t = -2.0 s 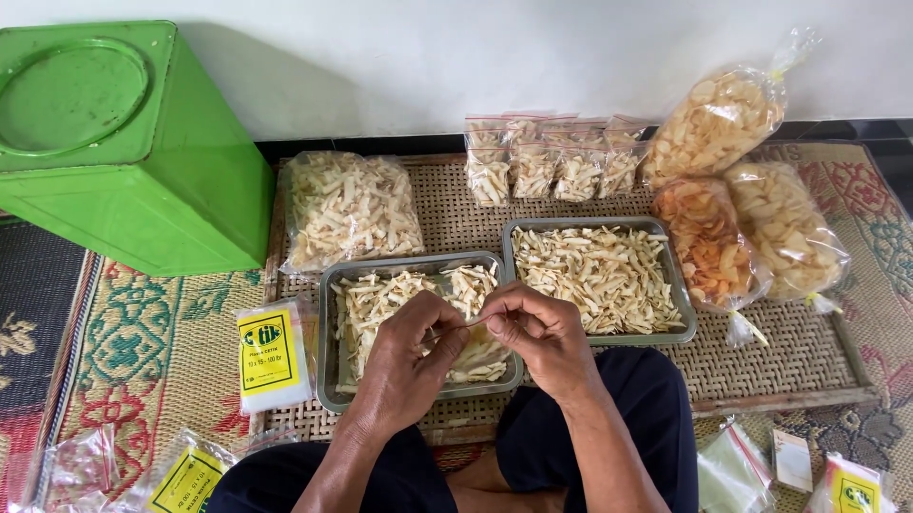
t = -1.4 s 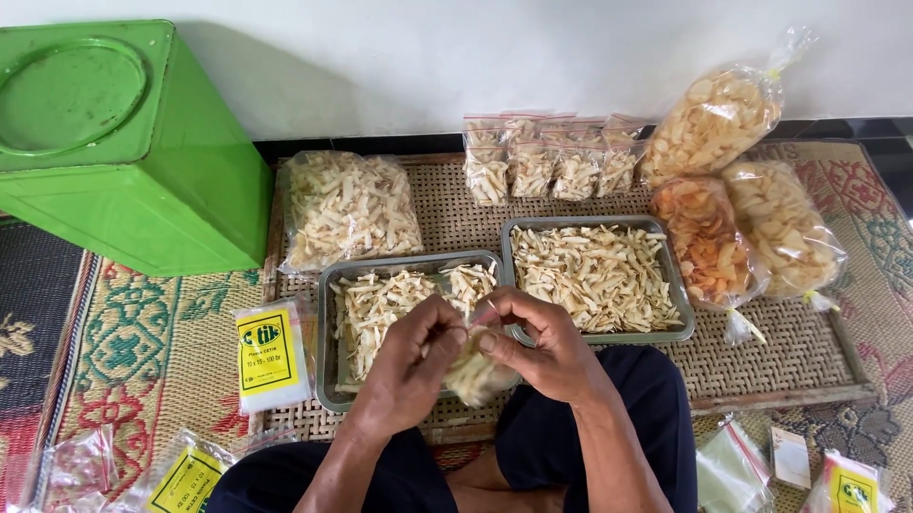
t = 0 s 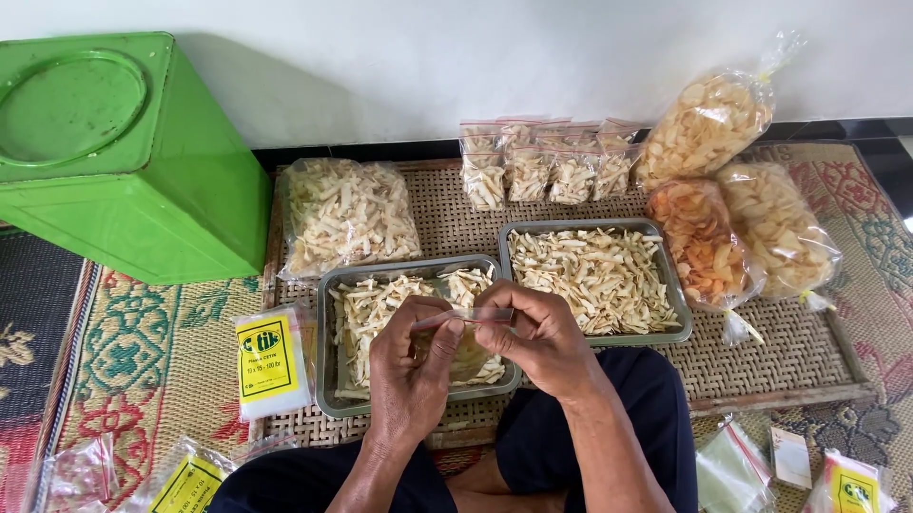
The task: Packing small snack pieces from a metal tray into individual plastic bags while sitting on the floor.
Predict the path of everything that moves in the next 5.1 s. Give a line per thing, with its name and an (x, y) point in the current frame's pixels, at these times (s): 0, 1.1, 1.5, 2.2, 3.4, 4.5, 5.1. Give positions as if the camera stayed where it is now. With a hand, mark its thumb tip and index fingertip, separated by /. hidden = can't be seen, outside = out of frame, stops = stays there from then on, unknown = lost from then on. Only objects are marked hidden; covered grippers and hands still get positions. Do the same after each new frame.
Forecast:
small filled zip bag of snacks: (468, 349) (467, 347) (470, 343) (511, 189) (493, 184) (442, 212) (442, 212)
left hand: (454, 323)/(460, 318) (458, 322)/(455, 327) (462, 315)/(470, 314) (501, 371)/(493, 359) (521, 414)/(504, 407) (446, 352)/(439, 359) (314, 344)/(306, 344)
right hand: (473, 329)/(478, 330) (480, 322)/(486, 326) (484, 316)/(480, 315) (528, 191)/(525, 191) (497, 181)/(494, 181) (461, 290)/(456, 280) (456, 312)/(451, 306)

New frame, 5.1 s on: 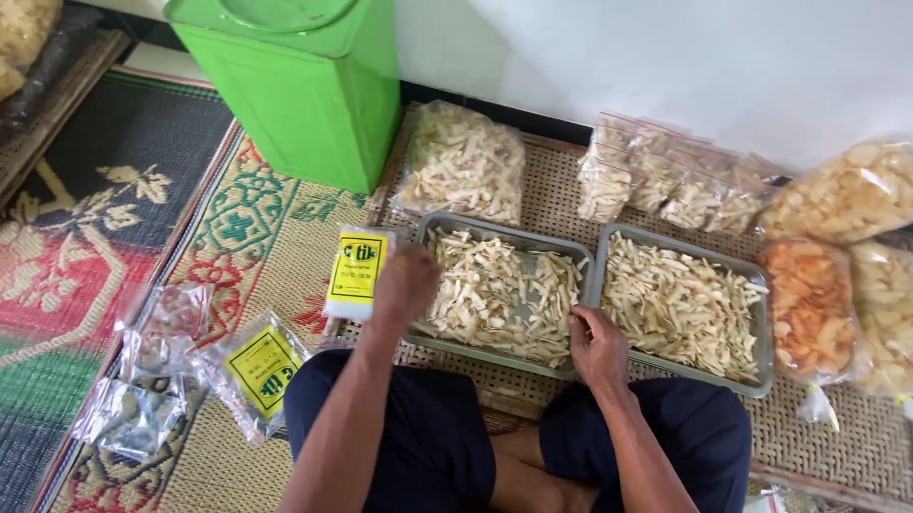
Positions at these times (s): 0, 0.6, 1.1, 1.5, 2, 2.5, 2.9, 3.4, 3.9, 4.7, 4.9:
yellow-labelled pack of zip bags: (358, 272) (404, 257) (405, 255) (401, 246) (396, 224) (385, 227) (397, 226) (410, 230) (404, 276) (392, 280) (392, 280)
small clear zip bag with red seal: hidden hidden hidden hidden hidden hidden hidden (420, 201) (494, 196) (560, 235) (577, 244)
left hand: (443, 275)/(433, 270) (397, 252)/(378, 248) (396, 250)/(385, 248) (375, 219)/(366, 234) (341, 198)/(386, 202) (347, 202)/(392, 191) (358, 204)/(395, 195) (363, 202)/(396, 204) (400, 240)/(383, 250) (552, 236)/(539, 239) (557, 250)/(549, 250)
right hand: (574, 318)/(571, 310) (445, 284)/(442, 265) (426, 278)/(428, 275) (417, 245)/(416, 251) (442, 193)/(433, 188) (404, 222)/(407, 223) (426, 221)/(430, 230) (438, 184)/(431, 190) (543, 172)/(528, 187) (566, 276)/(573, 269) (605, 270)/(602, 267)

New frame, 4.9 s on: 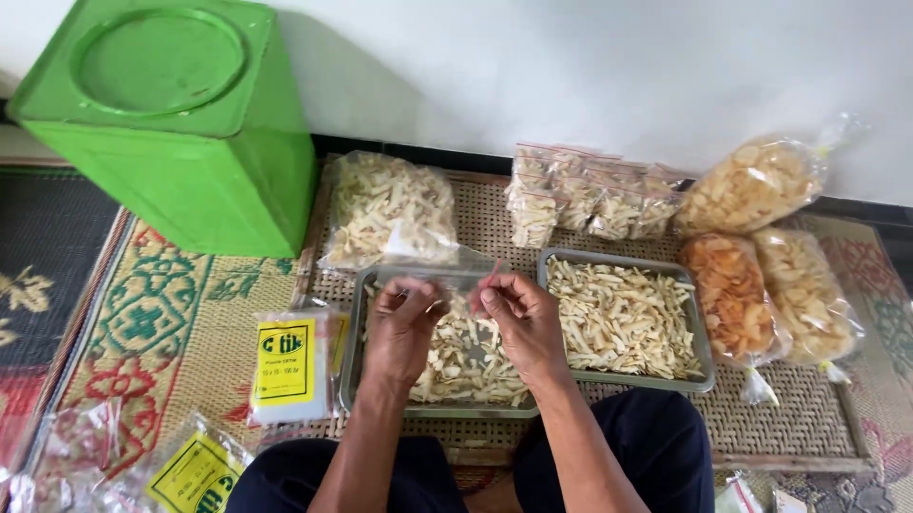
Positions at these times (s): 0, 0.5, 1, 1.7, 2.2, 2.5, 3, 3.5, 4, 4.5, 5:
small clear zip bag with red seal: (445, 274) (491, 317) (495, 342) (497, 367) (501, 345) (521, 320) (490, 320) (492, 323) (544, 337) (514, 362) (505, 349)
left hand: (430, 286)/(422, 288) (479, 333)/(481, 300) (494, 343)/(494, 331) (488, 337)/(494, 342) (506, 349)/(500, 360) (488, 337)/(501, 345) (495, 345)/(500, 354) (502, 352)/(501, 350) (518, 363)/(517, 364) (505, 362)/(510, 376) (485, 361)/(488, 375)
right hand: (478, 289)/(476, 287) (498, 327)/(499, 334) (508, 344)/(510, 358) (505, 351)/(499, 363) (508, 350)/(515, 376) (502, 350)/(496, 351) (512, 350)/(501, 352) (510, 351)/(499, 357) (505, 367)/(513, 373) (506, 372)/(517, 384) (534, 363)/(532, 366)

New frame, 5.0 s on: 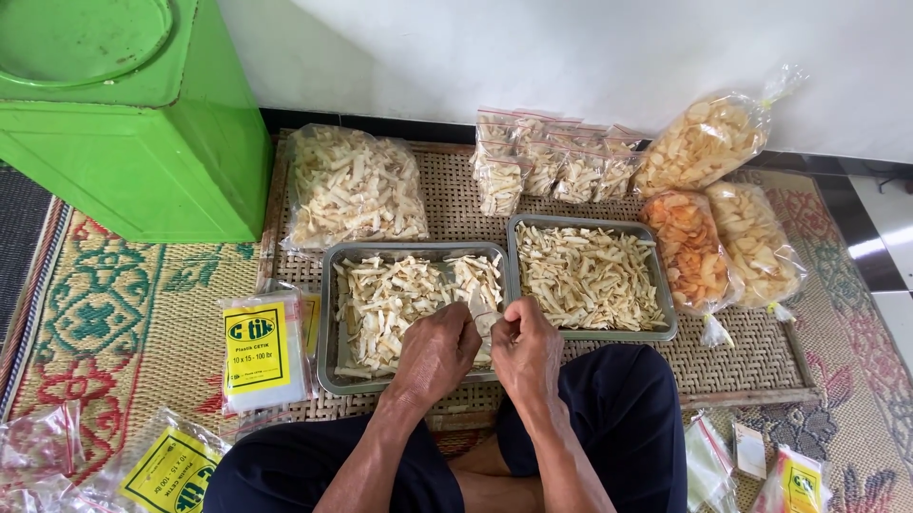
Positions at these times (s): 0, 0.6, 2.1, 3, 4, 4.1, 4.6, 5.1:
small clear zip bag with red seal: (482, 312) (478, 318) (492, 302) (475, 302) (469, 317) (465, 320) (477, 321) (452, 313)
left hand: (463, 325)/(467, 338) (464, 327)/(465, 328) (464, 297)/(453, 277) (488, 351)/(465, 260) (476, 339)/(471, 292) (480, 339)/(469, 290) (491, 349)/(481, 296) (479, 325)/(455, 281)
right hand: (511, 324)/(509, 326) (498, 328)/(482, 307) (504, 303)/(514, 327) (470, 317)/(484, 337) (463, 329)/(457, 310) (477, 317)/(457, 306) (462, 330)/(472, 309) (493, 288)/(491, 286)

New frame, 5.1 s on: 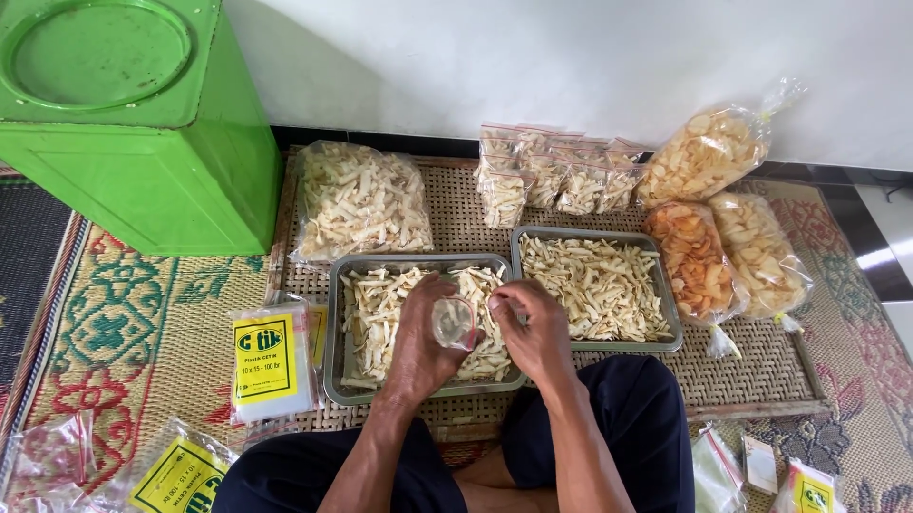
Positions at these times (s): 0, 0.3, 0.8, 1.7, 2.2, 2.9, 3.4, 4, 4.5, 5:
small clear zip bag with red seal: (454, 322) (409, 304) (402, 296) (428, 297) (435, 298) (440, 301) (437, 301) (424, 289) (416, 287) (415, 286)
handful of pale snack sticks: hidden hidden (447, 340) (473, 276) (447, 292) (446, 287) (464, 288) hidden hidden hidden
left hand: (480, 334)/(457, 291) (441, 311)/(405, 267) (438, 309)/(397, 259) (451, 319)/(426, 269) (453, 318)/(434, 273) (453, 317)/(435, 267) (453, 314)/(431, 265) (443, 310)/(411, 266) (431, 302)/(398, 269) (433, 302)/(398, 265)
right hand: (494, 298)/(492, 296) (405, 364)/(430, 325) (432, 353)/(442, 345) (476, 288)/(476, 292) (439, 304)/(450, 315) (442, 290)/(440, 292) (451, 291)/(447, 294) (445, 285)/(428, 288) (420, 352)/(427, 324) (435, 351)/(439, 346)

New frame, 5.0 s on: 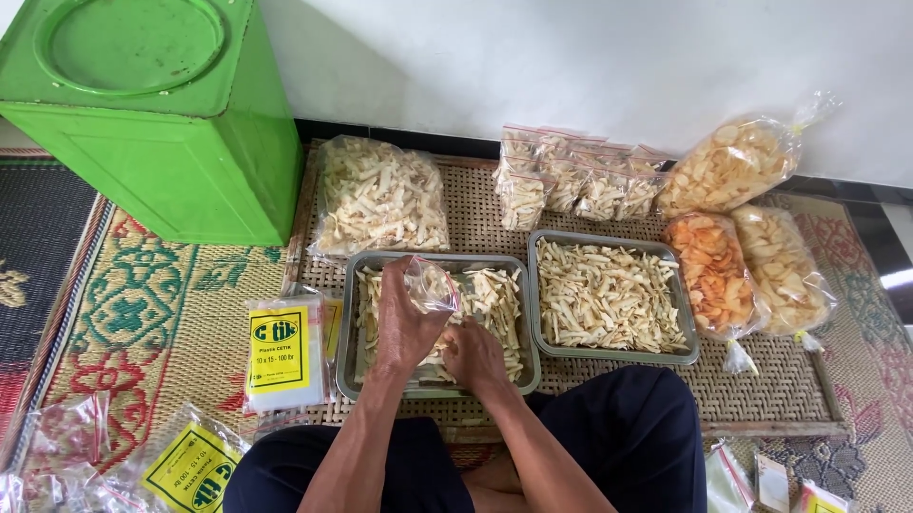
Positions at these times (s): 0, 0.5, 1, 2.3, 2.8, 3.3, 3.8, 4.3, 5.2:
small clear zip bag with red seal: (431, 286) (434, 289) (437, 291) (445, 292) (452, 293) (448, 296) (454, 299) (452, 297) (465, 273)
handful of pale snack sticks: hidden (455, 343) (475, 338) (468, 294) (460, 297) (455, 292) hidden hidden hidden
left hand: (448, 303)/(414, 264) (451, 306)/(418, 265) (452, 310)/(421, 266) (451, 316)/(428, 273) (462, 315)/(439, 278) (465, 317)/(442, 282) (464, 315)/(445, 283) (467, 312)/(442, 281) (445, 315)/(428, 265)
right hand: (445, 352)/(449, 347) (451, 355)/(453, 344) (481, 350)/(484, 347) (492, 307)/(481, 316) (494, 300)/(484, 309) (462, 296)/(461, 302) (455, 280)/(456, 277) (454, 277)/(455, 278) (480, 280)/(482, 290)

